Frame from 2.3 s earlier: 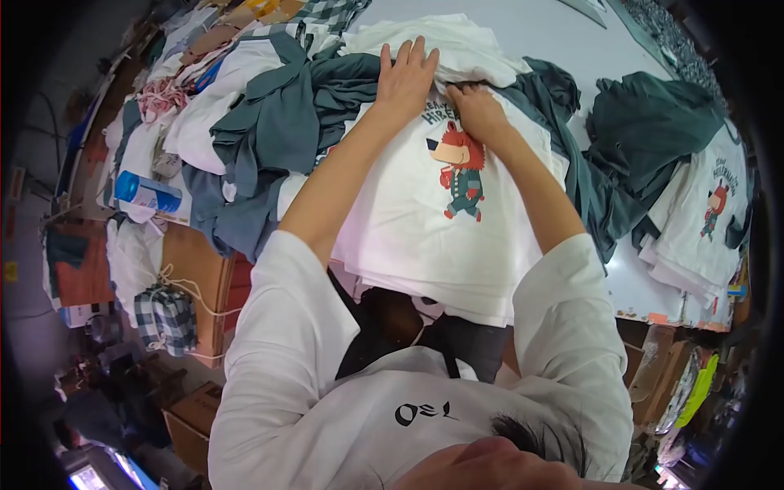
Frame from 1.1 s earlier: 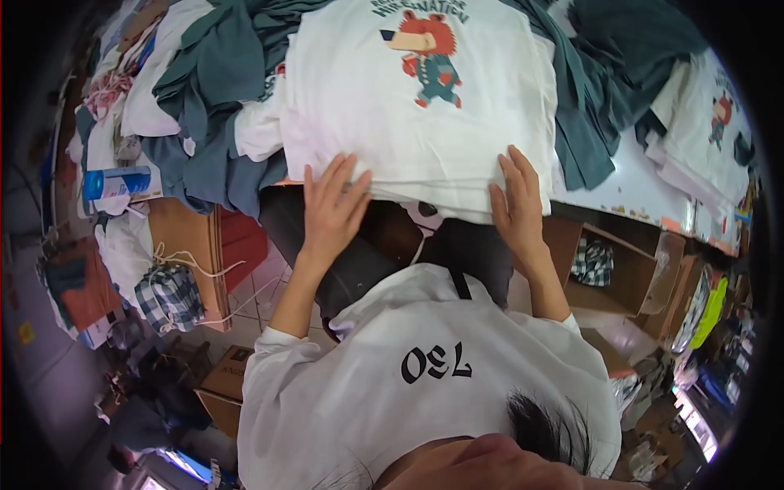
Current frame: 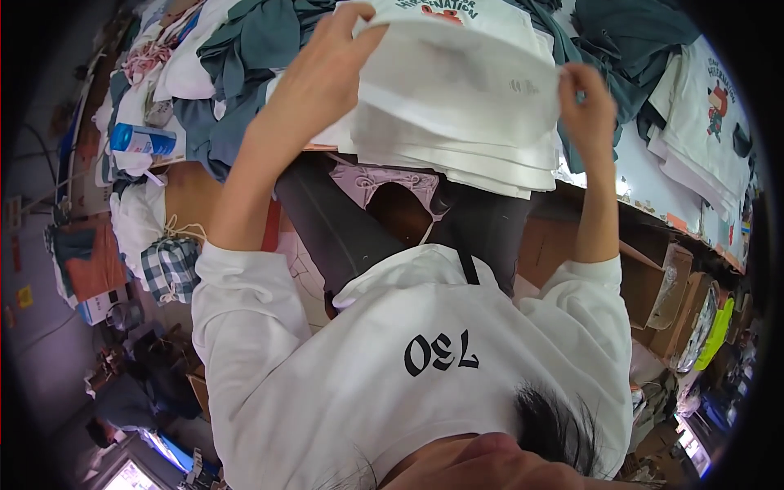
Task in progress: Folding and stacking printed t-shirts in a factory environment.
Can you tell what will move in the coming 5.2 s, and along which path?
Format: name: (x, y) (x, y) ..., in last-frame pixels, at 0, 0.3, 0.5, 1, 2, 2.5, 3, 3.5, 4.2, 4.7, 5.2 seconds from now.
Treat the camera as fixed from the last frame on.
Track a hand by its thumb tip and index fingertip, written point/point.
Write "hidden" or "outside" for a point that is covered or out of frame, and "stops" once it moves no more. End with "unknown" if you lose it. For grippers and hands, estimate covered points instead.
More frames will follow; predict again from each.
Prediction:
white bear-print t-shirt with green sleeves: (447, 73) (466, 59) (467, 61) (448, 65) (440, 70) (437, 72) (442, 73) (442, 77) (448, 62) (484, 57) (499, 51)
left hand: (342, 65)/(387, 26) (337, 41)/outside (342, 53)/outside (377, 32)/outside (359, 102)/(396, 69) (355, 106)/(394, 70) (401, 118)/(398, 68) (409, 125)/(398, 71) (372, 27)/outside (364, 8)/outside outside
right hand: (563, 74)/(563, 67) (604, 39)/(604, 30) (606, 41)/(606, 35) (451, 29)/(450, 16) (438, 130)/(440, 125) (441, 131)/(443, 122) (436, 128)/(437, 123) (454, 118)/(457, 110) (512, 46)/(512, 20) (577, 65)/(575, 37) (547, 16)/outside

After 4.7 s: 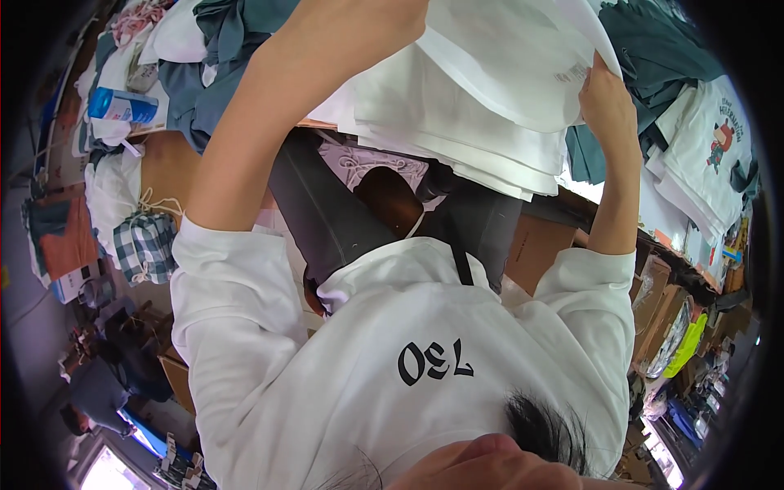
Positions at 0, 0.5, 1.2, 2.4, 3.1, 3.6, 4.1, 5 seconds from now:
white bear-print t-shirt with green sleeves: (508, 51) (519, 47) (531, 60) (528, 53) (515, 48) (482, 34) (518, 25) (451, 63)
left hand: outside outside (496, 1)/outside outside outside outside outside (349, 5)/outside
right hand: (592, 73)/(594, 46) (566, 19)/(566, 2) (563, 49)/(566, 47) (550, 47)/(551, 46) (535, 37)/(525, 29) (510, 26)/(507, 22) (468, 271)/(472, 265) (478, 50)/(475, 40)

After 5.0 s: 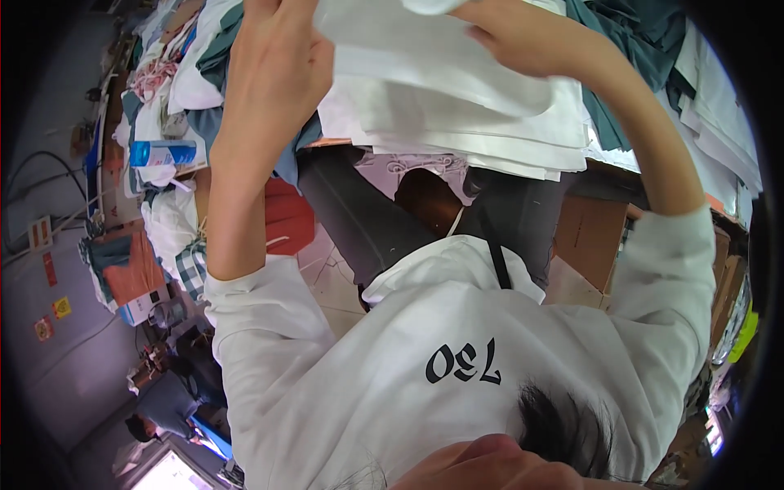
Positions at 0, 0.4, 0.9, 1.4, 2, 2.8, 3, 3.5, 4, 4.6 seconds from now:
white bear-print t-shirt with green sleeves: (435, 59) (423, 27) (405, 16) (417, 48) (451, 33) (448, 24) (445, 21) (445, 22) (426, 41) (460, 6)
left hand: (303, 40)/outside (312, 2)/outside outside (311, 39)/outside (350, 76)/(288, 51) (358, 70)/(331, 53) (359, 69)/(320, 49) (361, 70)/(322, 49) (326, 47)/(324, 45) outside
right hand: (469, 36)/(467, 27) outside outside (403, 10)/(405, 17) (349, 63)/(353, 67) (371, 59)/(369, 54) (374, 64)/(371, 57) (379, 65)/(375, 55) (416, 137)/(428, 126) unknown

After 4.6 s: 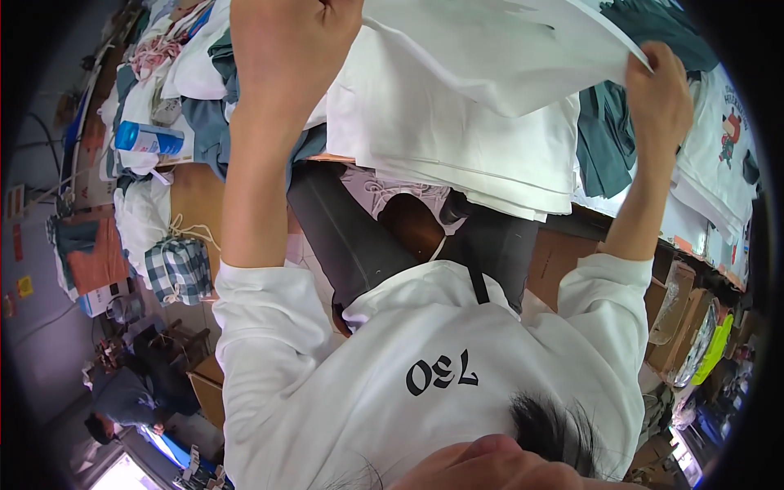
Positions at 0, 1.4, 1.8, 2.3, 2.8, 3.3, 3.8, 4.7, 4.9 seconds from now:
white bear-print t-shirt with green sleeves: (490, 51) (515, 112) (503, 110) (456, 94) (461, 96) (467, 106) (465, 105) (484, 100) (520, 79)
left hand: outside (524, 78)/(506, 66) (552, 42)/(552, 37) (515, 117)/(515, 107) (530, 138)/(528, 137) (503, 234)/(509, 225) (425, 242)/(417, 242) (481, 63)/(489, 55) (464, 7)/outside
right hand: (639, 50)/(643, 44) (616, 119)/(611, 120) (581, 130)/(579, 132) (556, 144)/(561, 132) (562, 149)/(564, 138) (563, 149)/(564, 138) (564, 142)/(564, 135) (566, 111)/(577, 112) (611, 87)/(620, 91)

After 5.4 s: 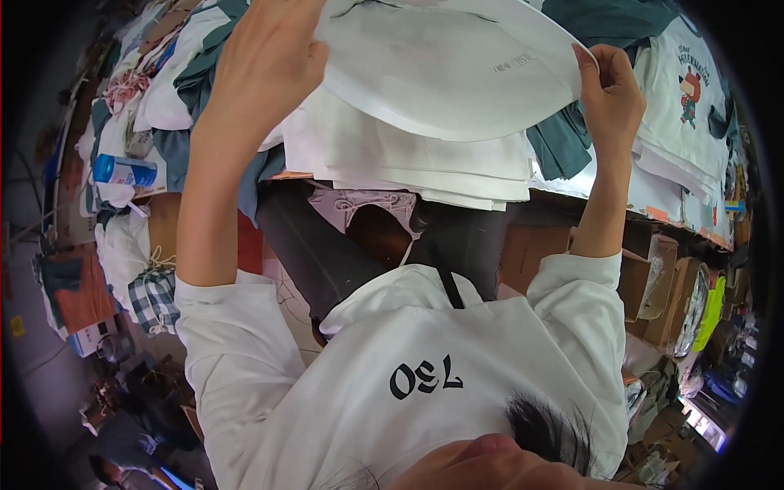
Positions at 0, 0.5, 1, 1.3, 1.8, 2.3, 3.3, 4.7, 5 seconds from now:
white bear-print t-shirt with green sleeves: (441, 67) (439, 79) (432, 100) (420, 101) (427, 108) (428, 105) outside outside outside
left hand: (297, 36)/outside (302, 84)/(344, 6) (358, 85)/(405, 48) (380, 76)/(401, 55) (379, 78)/(403, 57) (343, 94)/(344, 78) outside (347, 18)/(341, 8) (329, 18)/(333, 8)
right hand: (578, 48)/(588, 55) (577, 71)/(584, 71) (526, 118)/(536, 121) (517, 137)/(513, 132) (524, 153)/(526, 149) (516, 174)/(529, 176) outside (426, 8)/outside (388, 26)/(386, 2)

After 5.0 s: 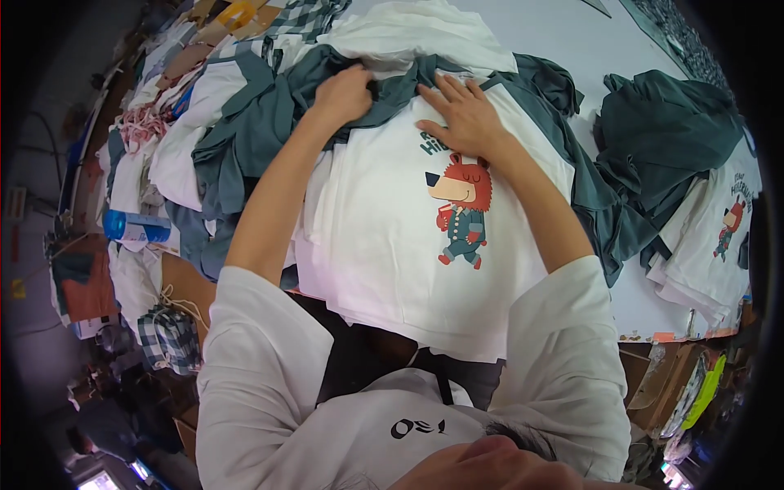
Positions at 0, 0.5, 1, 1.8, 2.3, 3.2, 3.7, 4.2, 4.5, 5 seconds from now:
white bear-print t-shirt with green sleeves: (416, 39) (406, 37) (427, 20) outside hidden (712, 369) (701, 247) (698, 233) (699, 193) (693, 190)
bundle of white and green t-shirts: (416, 49) (408, 45) (429, 31) (548, 15) hidden (698, 366) (685, 244) (683, 234) (687, 195) (678, 195)
left hand: (361, 92)/(368, 77) (333, 86)/(309, 68) outside (363, 45)/(353, 50) unknown
right hand: (427, 115)/(428, 81) (524, 92)/(522, 55) (522, 77)/(528, 59) unknown

